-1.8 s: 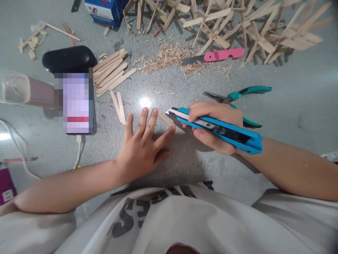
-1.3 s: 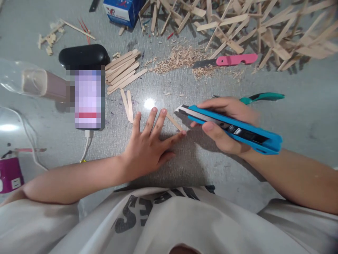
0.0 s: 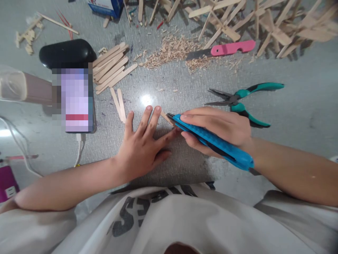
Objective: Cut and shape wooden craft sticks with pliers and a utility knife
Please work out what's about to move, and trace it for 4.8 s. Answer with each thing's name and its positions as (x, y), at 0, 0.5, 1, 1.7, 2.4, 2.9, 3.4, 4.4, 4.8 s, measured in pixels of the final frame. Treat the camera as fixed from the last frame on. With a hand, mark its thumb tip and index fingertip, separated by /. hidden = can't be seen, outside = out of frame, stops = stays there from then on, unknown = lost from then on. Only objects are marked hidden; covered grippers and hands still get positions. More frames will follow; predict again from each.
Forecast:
blue utility knife: (212, 140) (212, 141) (213, 142) (200, 152) (206, 143) (207, 145) stops
left hand: (168, 151)/(184, 123) (168, 151)/(184, 124) (169, 151)/(185, 123) (168, 153)/(182, 122) (167, 154)/(184, 123) (164, 153)/(184, 124) (165, 153)/(184, 122) (164, 154)/(176, 125) (163, 154)/(175, 122)
right hand: (181, 134)/(174, 127) (182, 133)/(173, 127) (181, 133)/(172, 128) (178, 137)/(172, 133) (178, 136)/(173, 130) (178, 136)/(172, 132) (177, 136)/(169, 132) (176, 136)/(167, 132) (178, 135)/(167, 132)

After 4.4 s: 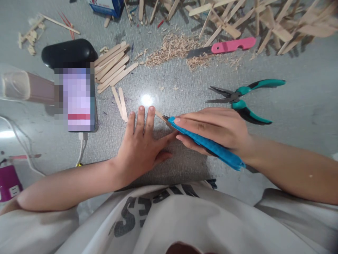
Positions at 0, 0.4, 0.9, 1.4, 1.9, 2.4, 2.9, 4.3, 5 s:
blue utility knife: (206, 143) (208, 143) (203, 145) (204, 146) (207, 146) (210, 150) (213, 153) (196, 155) (209, 141)
left hand: (166, 153)/(177, 123) (165, 153)/(176, 121) (164, 154)/(169, 123) (163, 153)/(166, 122) (162, 152)/(166, 120) (162, 152)/(167, 120) (161, 152)/(168, 119) (162, 154)/(172, 122) (163, 155)/(178, 120)
right hand: (178, 134)/(169, 130) (180, 133)/(168, 130) (180, 134)/(166, 130) (180, 135)/(174, 130) (184, 135)/(173, 132) (185, 136)/(173, 134) (185, 138)/(177, 135) (177, 137)/(169, 134) (181, 133)/(172, 125)

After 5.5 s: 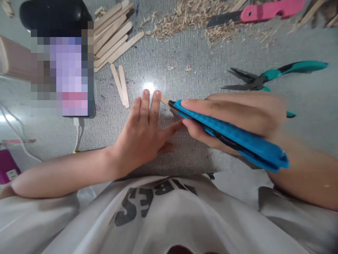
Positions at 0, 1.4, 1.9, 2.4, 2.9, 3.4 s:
blue utility knife: (228, 134) (209, 151) (217, 153) (222, 153) (263, 140) (252, 109)
left hand: (169, 143)/(181, 108) (166, 146)/(190, 104) (166, 141)/(194, 108) (164, 145)/(187, 109) (164, 146)/(185, 112) (164, 141)/(182, 117)
right hand: (186, 124)/(176, 113) (191, 131)/(178, 128) (195, 134)/(181, 137) (196, 135)/(184, 139) (217, 127)/(204, 116) (215, 119)/(204, 85)

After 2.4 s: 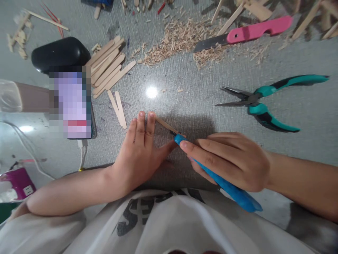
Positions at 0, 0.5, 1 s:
blue utility knife: (217, 176) (251, 170) (240, 136)
right hand: (191, 155)/(179, 159) (208, 152)/(194, 142) (206, 144)/(193, 110)

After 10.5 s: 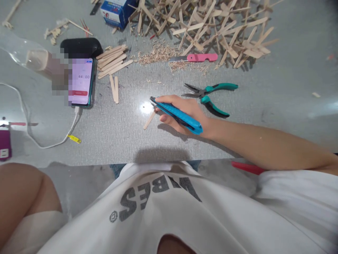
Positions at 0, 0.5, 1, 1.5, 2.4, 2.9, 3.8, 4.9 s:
blue utility knife: (177, 116) (176, 116) (177, 117) (179, 117) (180, 116) (175, 132) (196, 114) (192, 121)
right hand: (158, 120)/(151, 104) (158, 120)/(151, 104) (157, 120)/(151, 104) (159, 122)/(152, 106) (159, 121)/(152, 105) (160, 130)/(153, 121) (173, 114)/(169, 104) (168, 123)/(161, 118)

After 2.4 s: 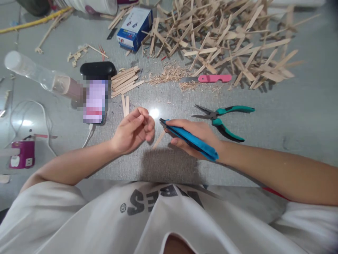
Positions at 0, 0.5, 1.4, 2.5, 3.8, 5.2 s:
blue utility knife: (190, 140) (185, 155) (208, 142) (204, 146) stops
left hand: (147, 116)/(144, 119) (136, 124)/(138, 147) (169, 154)/(165, 124) (170, 163)/(168, 128) (170, 160)/(167, 131) (168, 155)/(167, 131)
right hand: (168, 142)/(162, 125) (169, 151)/(162, 141) (184, 140)/(179, 127) (178, 146)/(171, 138) (173, 147)/(167, 138) (172, 146)/(168, 141)

